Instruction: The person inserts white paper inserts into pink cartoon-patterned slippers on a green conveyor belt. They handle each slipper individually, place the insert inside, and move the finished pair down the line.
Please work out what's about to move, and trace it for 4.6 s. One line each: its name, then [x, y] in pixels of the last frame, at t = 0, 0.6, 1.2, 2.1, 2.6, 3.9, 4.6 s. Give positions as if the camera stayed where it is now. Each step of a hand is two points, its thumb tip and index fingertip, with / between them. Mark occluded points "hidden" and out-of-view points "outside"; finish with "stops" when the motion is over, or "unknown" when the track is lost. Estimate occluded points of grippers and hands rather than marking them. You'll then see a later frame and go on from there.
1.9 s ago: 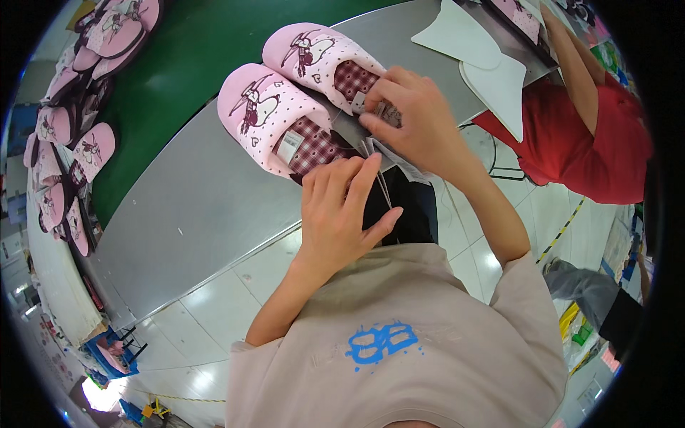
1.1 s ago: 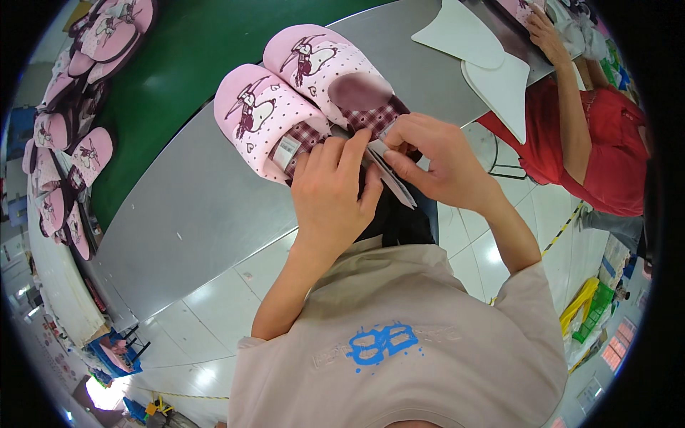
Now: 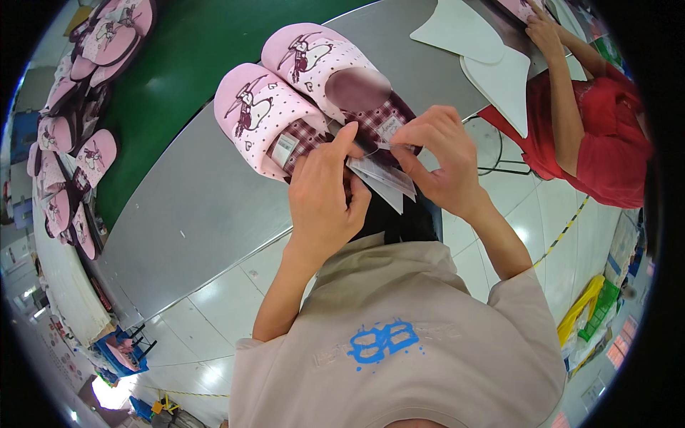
pink cartoon slipper: [274, 128] [285, 129] [274, 141] [303, 169] [303, 169] [303, 169] [281, 164]
pink cartoon slipper: [337, 83] [327, 70] stops
white paper insert: [458, 31] [458, 31] [458, 30] [438, 141] [459, 217] [412, 234] [357, 159]
left hand: [346, 177]/[352, 128] [356, 179]/[361, 128] [363, 177]/[383, 160] [399, 210]/[364, 136] [417, 267]/[389, 102] [254, 126]/[247, 89] [283, 190]/[271, 123]
right hand: [397, 153]/[395, 141] [386, 185]/[385, 175] [441, 50]/[448, 13] [493, 162]/[486, 131] [468, 228]/[430, 192] [429, 230]/[427, 209] [385, 177]/[384, 153]

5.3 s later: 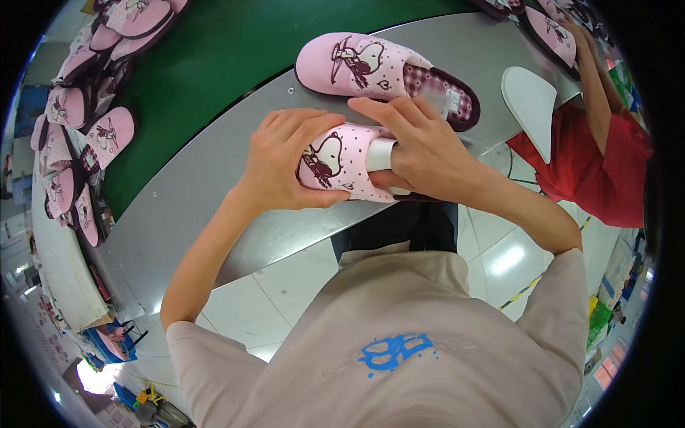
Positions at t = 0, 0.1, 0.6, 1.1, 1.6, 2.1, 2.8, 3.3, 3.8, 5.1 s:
pink cartoon slipper: [348, 163] [350, 163] [363, 165] [378, 170] [379, 172] [376, 174] [378, 190] [414, 182] [432, 189] [341, 175]
white paper insert: [379, 155] [376, 157] [367, 159] [365, 155] [361, 161] hidden hidden hidden hidden hidden
left hand: [343, 187]/[339, 123] [347, 187]/[343, 124] [352, 182]/[346, 124] [321, 147]/[325, 119] [299, 126]/[309, 114] [296, 128]/[305, 116] [272, 128]/[276, 124] [345, 226]/[371, 148] [378, 244]/[399, 162] [302, 141]/[285, 107]
right hand: [370, 175]/[383, 150] [371, 172]/[383, 156] [368, 160]/[372, 152] [379, 186]/[387, 168] [350, 196]/[360, 172] [333, 195]/[348, 166] [351, 228]/[352, 188] [391, 234]/[366, 198] [406, 252]/[379, 231] [366, 187]/[361, 174]

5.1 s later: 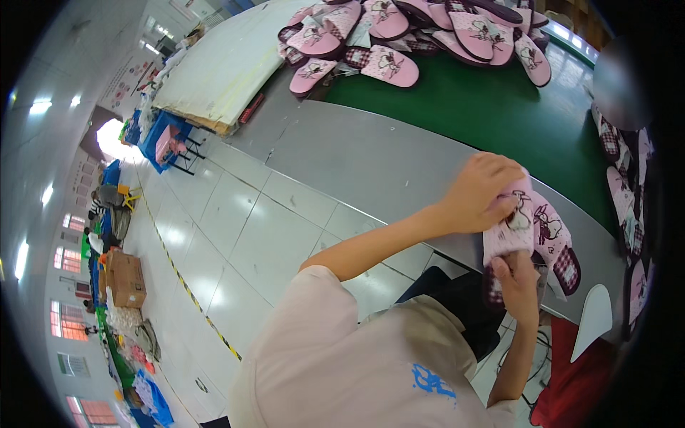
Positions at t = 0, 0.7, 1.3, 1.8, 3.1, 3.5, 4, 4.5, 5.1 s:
pink cartoon slipper: [508, 235] [496, 241] [493, 254] [505, 248] [503, 255] stops
white paper insert: hidden [588, 310] [590, 294] [595, 279] [520, 282] [536, 292] [554, 274] [552, 252] [550, 250]
left hand: [510, 203]/[517, 182] [508, 243]/[514, 233] [509, 247]/[512, 238] [519, 243]/[524, 236] [541, 272]/[543, 197] [545, 280]/[568, 228] [526, 238]/[561, 217] [533, 243]/[561, 222] [533, 245]/[560, 218]
right hand: [499, 261]/[499, 254] [595, 288]/[609, 281] [602, 266]/[606, 266] [613, 250]/[614, 256] [521, 331]/[551, 285] [540, 325]/[556, 302] [555, 287]/[566, 282] [545, 252]/[557, 253] [544, 249]/[554, 242]

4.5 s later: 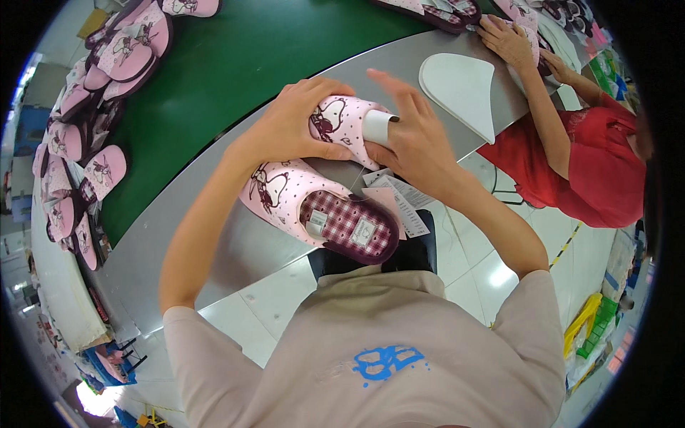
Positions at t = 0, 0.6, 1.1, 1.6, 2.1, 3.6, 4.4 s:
white paper insert: [377, 127] [372, 127] [372, 127] [379, 128] [370, 127] [357, 116] hidden
left hand: [342, 154]/[350, 97] [345, 155]/[346, 93] [349, 136]/[341, 92] [304, 81]/[300, 93] [304, 80]/[302, 93] [286, 81]/[287, 89] [284, 78]/[285, 94]
right hand: [365, 145]/[379, 128] [363, 139]/[365, 122] [359, 138]/[356, 119] [364, 140]/[379, 140] [352, 139]/[349, 129] [356, 164]/[364, 128] [341, 172]/[352, 165]

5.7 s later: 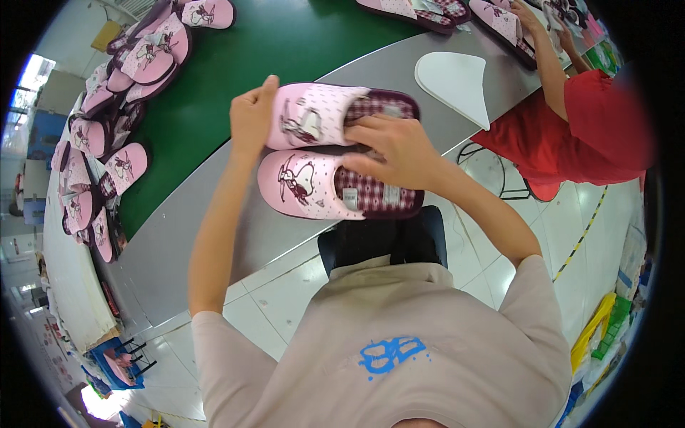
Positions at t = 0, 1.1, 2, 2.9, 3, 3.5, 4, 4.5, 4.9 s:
pink cartoon slipper: [337, 186] outside outside stops
pink cartoon slipper: [340, 116] outside stops
pink cartoon slipper: [122, 172] [122, 172] [122, 172] [256, 165] [355, 205] [344, 172] [345, 158] [359, 155] [354, 155]
pink cartoon slipper: [103, 235] [103, 235] [103, 235] [181, 134] [333, 96] [425, 108] [419, 100] stops
white paper insert: hidden hidden hidden hidden hidden [474, 82] [474, 82] [452, 84] [448, 79]
left hand: [277, 81]/[275, 109] [226, 272]/[229, 268] [175, 219]/[159, 206] [277, 152]/[259, 141] [362, 241]/[356, 217] [322, 207]/[339, 193] [333, 161]/[315, 121] [365, 157]/[337, 103] [366, 192]/[346, 145]
right hand: [347, 167]/[348, 136] outside [419, 25]/outside [409, 39]/[398, 17] [391, 48]/[376, 23] [404, 110]/[413, 72] [466, 108]/[470, 70] [436, 81]/[443, 58] [438, 63]/[450, 51]

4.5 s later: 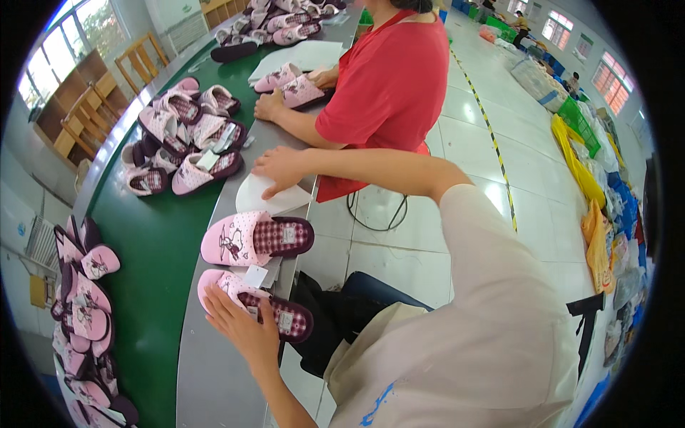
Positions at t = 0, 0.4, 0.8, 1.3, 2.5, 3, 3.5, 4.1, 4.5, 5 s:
pink cartoon slipper: [255, 305] [252, 307] [246, 307] [249, 300] [233, 312] [233, 312] [233, 312] [233, 312] [233, 312] [242, 304]
white paper insert: [270, 195] [266, 192] [268, 189] [270, 177] [289, 346] [264, 352] [254, 332] [264, 356] [283, 324] [242, 311]
left hand: [261, 301]/[213, 287] [283, 320]/[242, 306] [291, 306]/[248, 301] [279, 274]/[264, 293] [301, 359]/[240, 310] [276, 353]/[234, 328] [245, 342]/[242, 326] [249, 348]/[216, 330] [240, 341]/[215, 320] [220, 296]/[215, 279]
right hand: [264, 199]/[256, 175] [256, 184]/[256, 165] [256, 179]/[252, 161] [284, 138]/[286, 136] [307, 309]/[296, 325] [326, 343]/[298, 329] [306, 323]/[288, 294] [314, 334]/[296, 323] [321, 323]/[306, 306] [264, 313]/[265, 297]

